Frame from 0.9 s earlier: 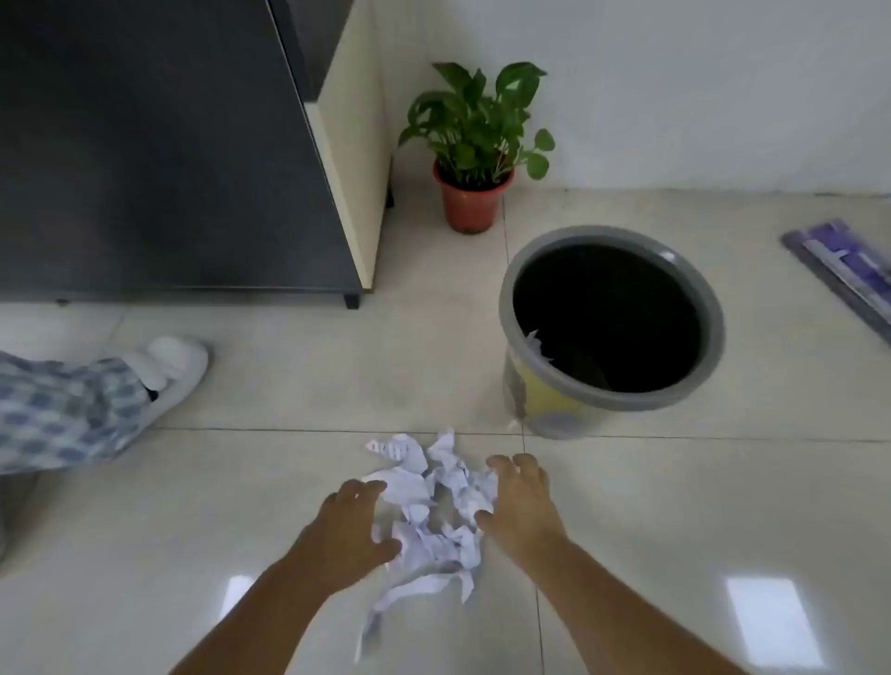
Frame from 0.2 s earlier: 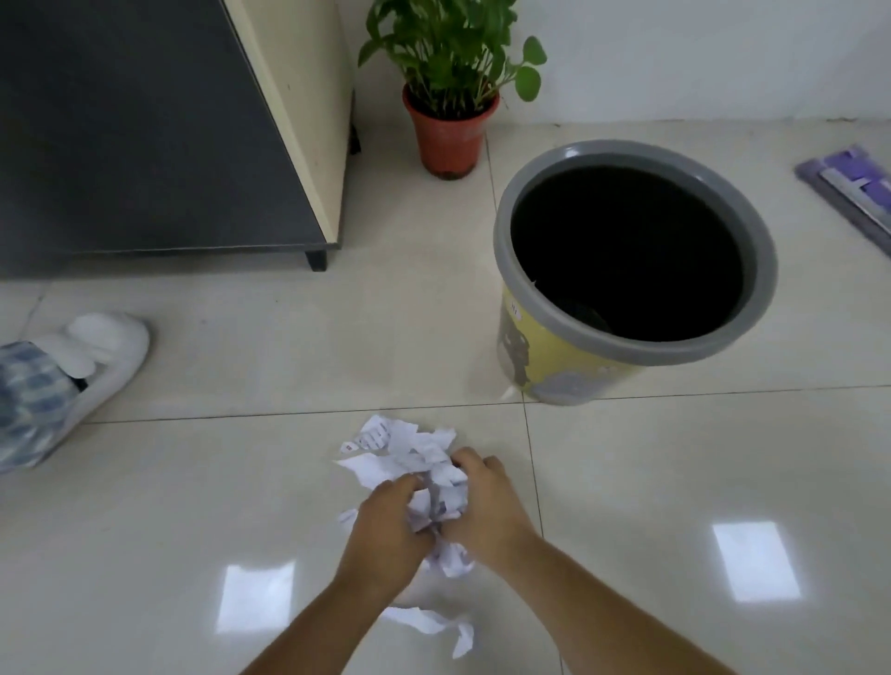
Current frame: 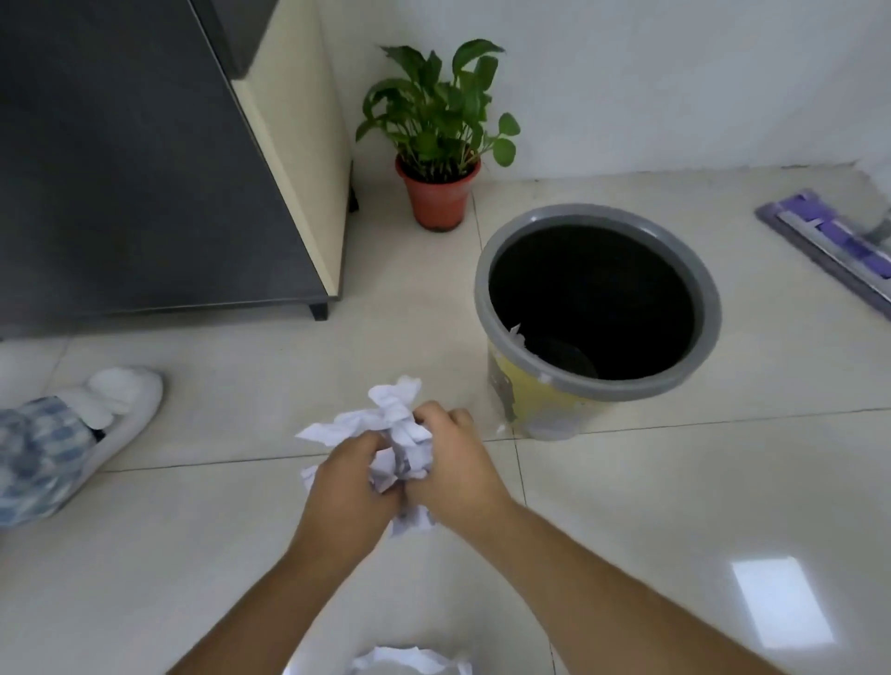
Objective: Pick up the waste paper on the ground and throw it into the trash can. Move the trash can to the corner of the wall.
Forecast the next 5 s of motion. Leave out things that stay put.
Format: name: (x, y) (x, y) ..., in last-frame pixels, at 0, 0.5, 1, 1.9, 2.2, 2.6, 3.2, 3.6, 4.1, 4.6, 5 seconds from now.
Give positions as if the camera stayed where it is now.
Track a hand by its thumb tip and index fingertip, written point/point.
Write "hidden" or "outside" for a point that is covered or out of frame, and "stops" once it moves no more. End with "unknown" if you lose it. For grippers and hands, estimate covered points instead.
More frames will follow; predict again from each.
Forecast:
bunch of crumpled white paper: (394, 443) (535, 143) (640, 251) (571, 348) stops
small white paper scrap: (383, 475) (383, 475) (383, 475) (383, 475) (395, 486) (400, 410) (412, 191) (623, 91) hidden hidden hidden
long white paper strip: (411, 660) (411, 660) (411, 660) (411, 660) (411, 660) (419, 564) (540, 78) outside (805, 211) hidden hidden
left hand: (403, 483)/(403, 461) (541, 190)/(545, 157) (648, 294)/(639, 237) (405, 524)/(403, 453) (407, 533)/(420, 479) (378, 528)/(395, 523) (422, 186)/(422, 161) (621, 96)/(623, 62) (622, 233)/(616, 190) (521, 286)/(481, 281) (495, 299)/(488, 315)
right hand: (400, 469)/(406, 437) (556, 167)/(574, 96) (665, 287)/(695, 189) (432, 647)/(434, 587) (434, 671)/(426, 629) (474, 576)/(465, 569) (532, 211)/(517, 225) (755, 96)/(734, 98) (663, 250)/(686, 231) (708, 309)/(749, 293) (693, 339)/(691, 329)

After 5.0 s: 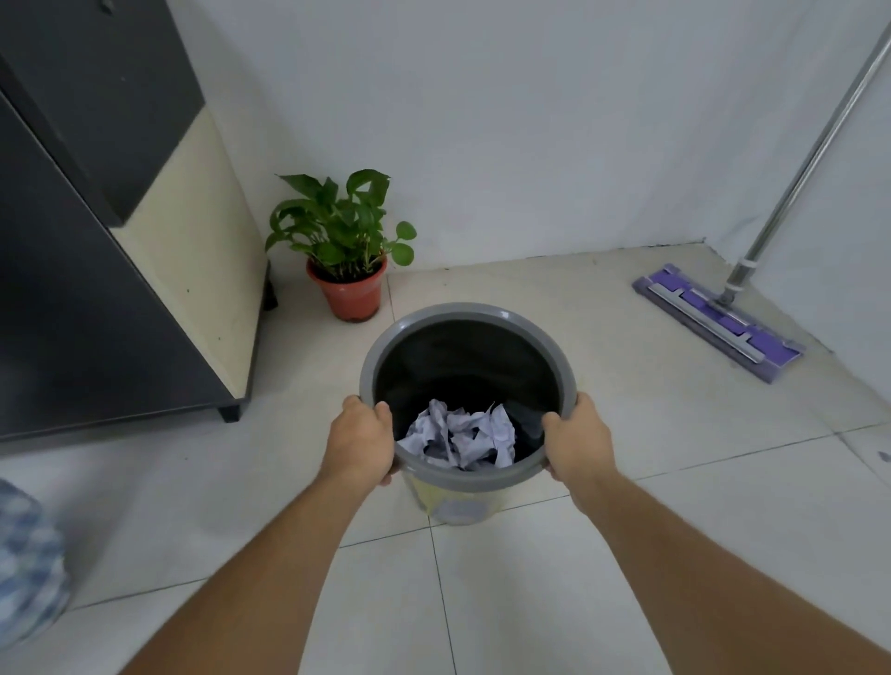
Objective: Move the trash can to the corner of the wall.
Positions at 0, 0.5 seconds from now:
yellow trash can with gray rim: (466, 411) (563, 169)
left hand: (376, 400)/(374, 414) (392, 135)/(389, 184)
right hand: (553, 420)/(554, 410) (742, 166)/(722, 177)

